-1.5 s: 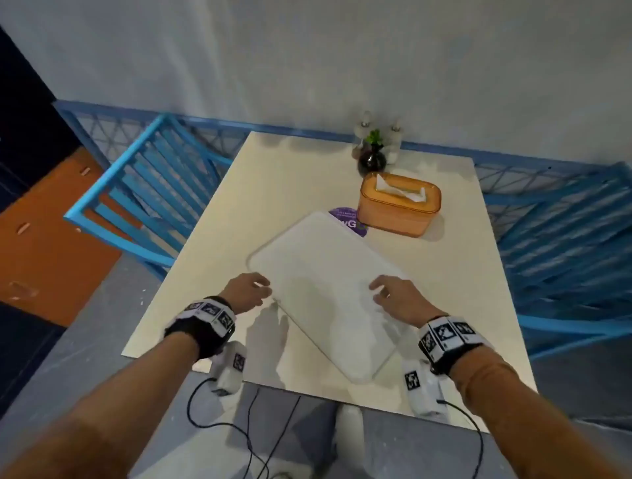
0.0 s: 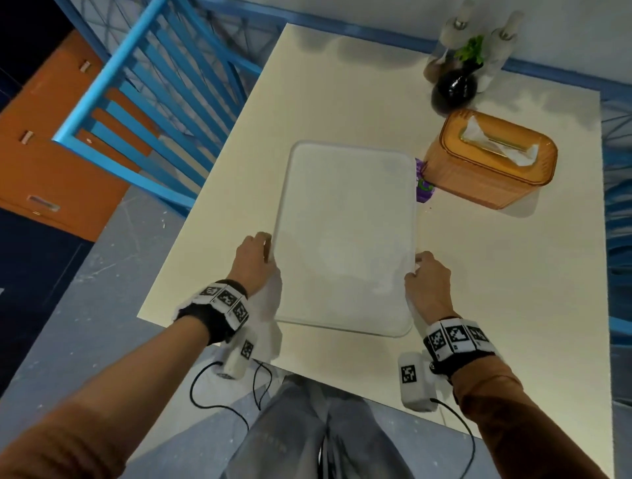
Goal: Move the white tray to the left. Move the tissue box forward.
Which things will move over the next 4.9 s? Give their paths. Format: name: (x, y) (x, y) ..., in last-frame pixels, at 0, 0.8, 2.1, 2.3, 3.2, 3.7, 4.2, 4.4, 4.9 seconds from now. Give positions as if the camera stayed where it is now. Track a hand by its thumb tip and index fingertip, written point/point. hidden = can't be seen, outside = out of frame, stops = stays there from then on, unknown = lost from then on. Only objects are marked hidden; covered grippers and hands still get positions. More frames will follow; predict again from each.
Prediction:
white tray: (346, 238) (300, 177) (289, 163) stops
orange tissue box: (491, 159) (491, 159) (491, 159) (491, 159) (484, 165) (457, 119) (346, 4) (324, 10) (324, 42)
left hand: (272, 262)/(269, 244) (224, 186)/(225, 176) (263, 167)/(262, 153) (341, 170)/(344, 161) (457, 159)/(450, 159) (424, 119)/(414, 118) (304, 4)/(308, 5) (287, 7)/(290, 8) (293, 25)/(288, 31)
right hand: (414, 274)/(414, 262) (352, 208)/(357, 204) (378, 205)/(378, 195) (467, 208)/(465, 200) (532, 177)/(519, 181) (505, 139)/(502, 122) (374, 17)/(376, 15) (348, 19)/(351, 18) (346, 43)/(352, 46)

